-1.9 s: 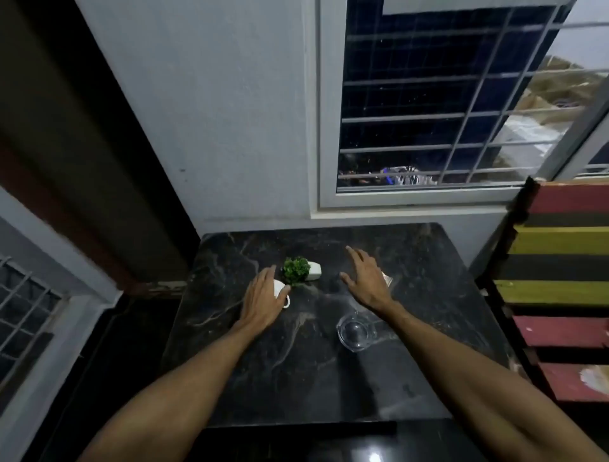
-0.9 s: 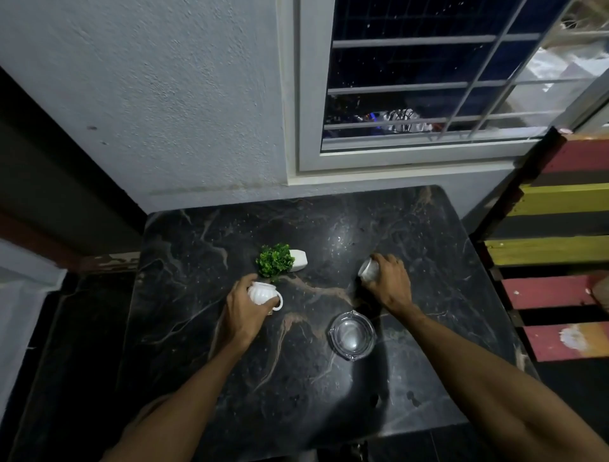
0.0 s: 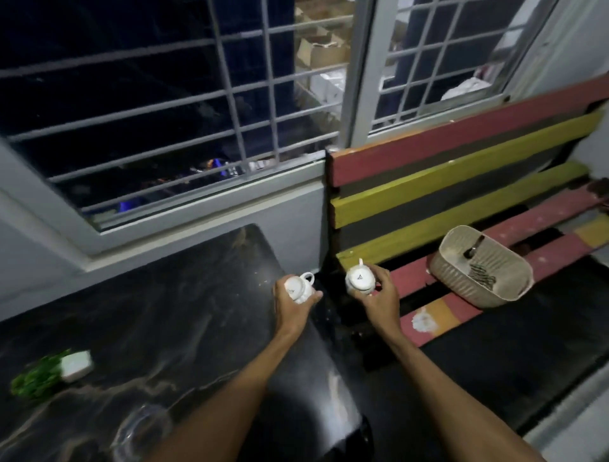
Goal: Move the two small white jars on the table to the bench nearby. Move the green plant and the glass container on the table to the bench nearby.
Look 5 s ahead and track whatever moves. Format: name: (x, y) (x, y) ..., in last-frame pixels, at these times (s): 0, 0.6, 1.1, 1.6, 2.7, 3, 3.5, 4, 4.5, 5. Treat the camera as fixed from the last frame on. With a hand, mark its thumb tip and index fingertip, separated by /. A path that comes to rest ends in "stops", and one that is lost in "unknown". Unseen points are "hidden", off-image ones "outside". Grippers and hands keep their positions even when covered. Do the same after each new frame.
small white ceramic cup: (299, 289) (376, 283) stops
small white ceramic cup: (361, 279) (407, 277) stops
green plant in white pot: (50, 374) (50, 374) (50, 374) (50, 374) (50, 374) (51, 361) (68, 352) (253, 305) (405, 308) (407, 325)
clear glass ashtray: (143, 433) (143, 433) (143, 433) (143, 433) (143, 433) (146, 433) (138, 414) (302, 345) (443, 314) (431, 321)
left hand: (319, 297)/(296, 284) (392, 289)/(375, 279) (394, 289)/(372, 281) (369, 292)/(343, 270) (73, 363)/(77, 386) (72, 344)/(69, 374) (97, 362)/(78, 361) (269, 328)/(252, 310) (417, 321)/(402, 308) (414, 332)/(404, 323)
right hand: (349, 293)/(361, 269) (401, 286)/(407, 271) (402, 288)/(407, 272) (386, 281)/(392, 265) (151, 430)/(160, 401) (159, 420)/(155, 411) (160, 405)/(153, 409) (323, 345)/(324, 346) (460, 318)/(458, 317) (446, 325)/(445, 325)

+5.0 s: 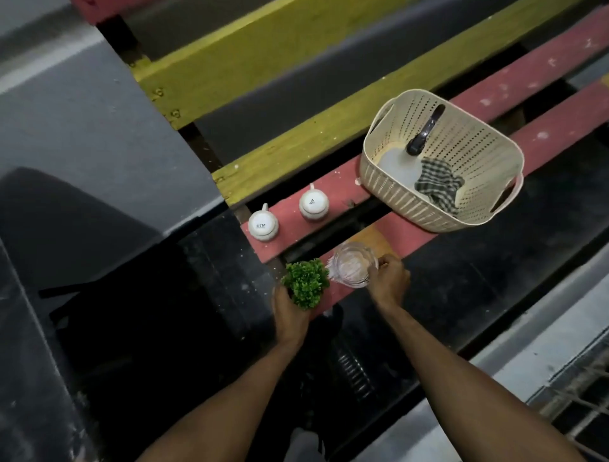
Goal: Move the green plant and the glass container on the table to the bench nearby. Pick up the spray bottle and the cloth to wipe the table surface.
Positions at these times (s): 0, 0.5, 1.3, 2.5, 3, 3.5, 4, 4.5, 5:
white spray bottle with black nozzle: (407, 158) (407, 158) (407, 158) (420, 120) (33, 254) outside outside outside outside
checkered cloth: (439, 184) (439, 184) (439, 184) (459, 144) (273, 149) outside outside outside outside
left hand: (318, 292)/(304, 279) (328, 309)/(297, 278) (382, 222)/(351, 159) (432, 110)/(423, 109) (16, 169)/(15, 176) outside outside outside outside
right hand: (373, 269)/(372, 270) (366, 268)/(377, 262) (426, 224)/(448, 201) (467, 152)/(456, 150) (295, 169)/(286, 138) outside outside outside outside

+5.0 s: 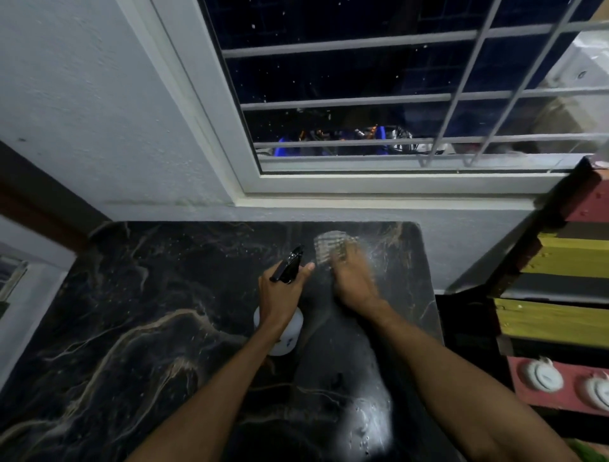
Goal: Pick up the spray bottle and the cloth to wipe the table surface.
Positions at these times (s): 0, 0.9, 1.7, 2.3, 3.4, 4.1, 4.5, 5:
white spray bottle with black nozzle: (281, 315) (112, 325) outside outside outside outside outside outside
checkered cloth: (334, 248) (241, 244) (102, 244) (72, 245) (132, 329) (38, 340) outside (9, 420)
left hand: (309, 265)/(303, 278) (168, 272)/(155, 290) (44, 267)/(53, 280) (37, 271)/(28, 280) (77, 371)/(71, 395) outside outside outside
right hand: (335, 271)/(329, 248) (253, 270)/(255, 244) (128, 262)/(122, 240) (95, 262)/(91, 243) (172, 337)/(151, 315) (83, 347)/(64, 329) (9, 442)/outside (65, 424)/(38, 401)

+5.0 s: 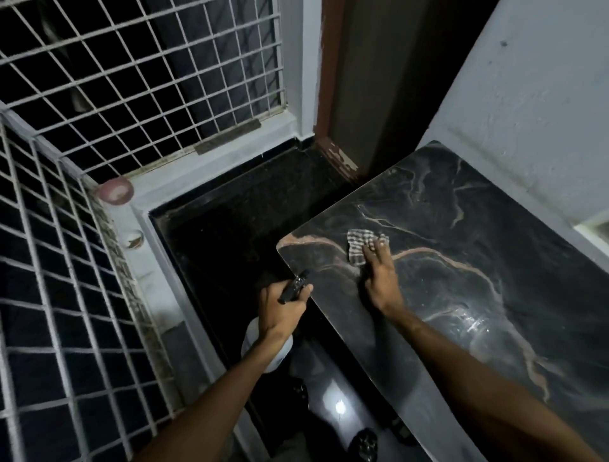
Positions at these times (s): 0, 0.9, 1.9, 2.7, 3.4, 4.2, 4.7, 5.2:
white spray bottle with black nozzle: (271, 331) (337, 406) (404, 402) (359, 238) (335, 200) (409, 324) (521, 402) (444, 344)
checkered cloth: (364, 246) (412, 295) (491, 346) (457, 232) (399, 165) (532, 336) outside (545, 307)
left hand: (310, 287)/(295, 303) (371, 350)/(362, 364) (455, 358)/(442, 370) (411, 220)/(394, 226) (378, 175)/(364, 182) (465, 306)/(452, 311) (596, 391)/(578, 401) (494, 317)/(484, 332)
right hand: (374, 276)/(367, 245) (422, 329)/(408, 293) (512, 388)/(501, 345) (456, 261)/(461, 233) (398, 189)/(402, 165) (520, 374)/(525, 335) outside (538, 337)/(547, 310)

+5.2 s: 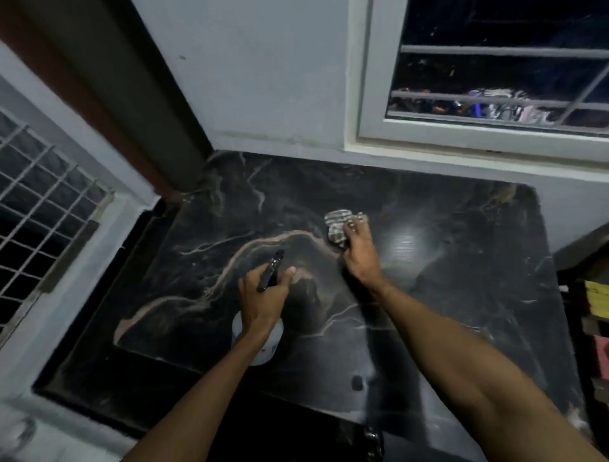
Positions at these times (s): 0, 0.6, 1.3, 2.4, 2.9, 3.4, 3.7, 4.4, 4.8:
white spray bottle with black nozzle: (260, 322) (189, 362) (179, 455) (298, 407) (316, 346) (293, 250) (281, 221) (326, 223) (393, 246)
checkered cloth: (342, 226) (300, 285) (293, 358) (357, 319) (416, 271) (335, 223) (318, 184) (422, 196) (454, 222)
left hand: (290, 269)/(280, 289) (229, 310)/(215, 329) (222, 392)/(207, 415) (336, 346)/(327, 366) (347, 293)/(341, 313) (322, 211)/(315, 226) (310, 185)/(305, 193) (363, 194)/(347, 200) (427, 212)/(413, 223)
right hand: (351, 251)/(346, 226) (310, 329)/(304, 290) (307, 406)/(299, 355) (382, 352)/(367, 308) (426, 301)/(422, 266) (351, 241)/(336, 215) (332, 203)/(323, 180) (427, 225)/(426, 197) (467, 250)/(460, 219)

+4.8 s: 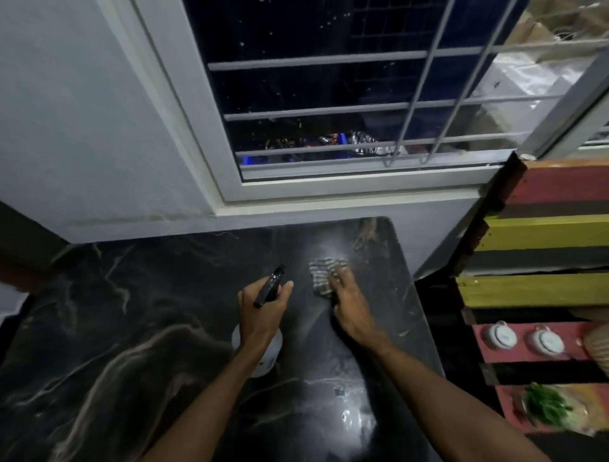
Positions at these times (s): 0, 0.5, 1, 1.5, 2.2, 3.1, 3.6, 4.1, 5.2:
white spray bottle with black nozzle: (260, 334) (314, 306) (284, 280) (298, 330) (217, 450) outside outside outside outside
checkered cloth: (326, 275) (378, 246) (330, 224) (378, 261) (272, 308) (365, 396) (438, 459) outside outside
left hand: (288, 284)/(275, 303) (344, 264)/(330, 274) (309, 239)/(299, 249) (323, 283)/(314, 299) (251, 377)/(238, 399) outside outside outside outside
right hand: (343, 301)/(331, 271) (387, 267)/(381, 241) (340, 242)/(331, 218) (397, 290)/(383, 263) (294, 336)/(278, 310) (380, 448)/(369, 396) outside/(442, 459) outside outside/(461, 460)

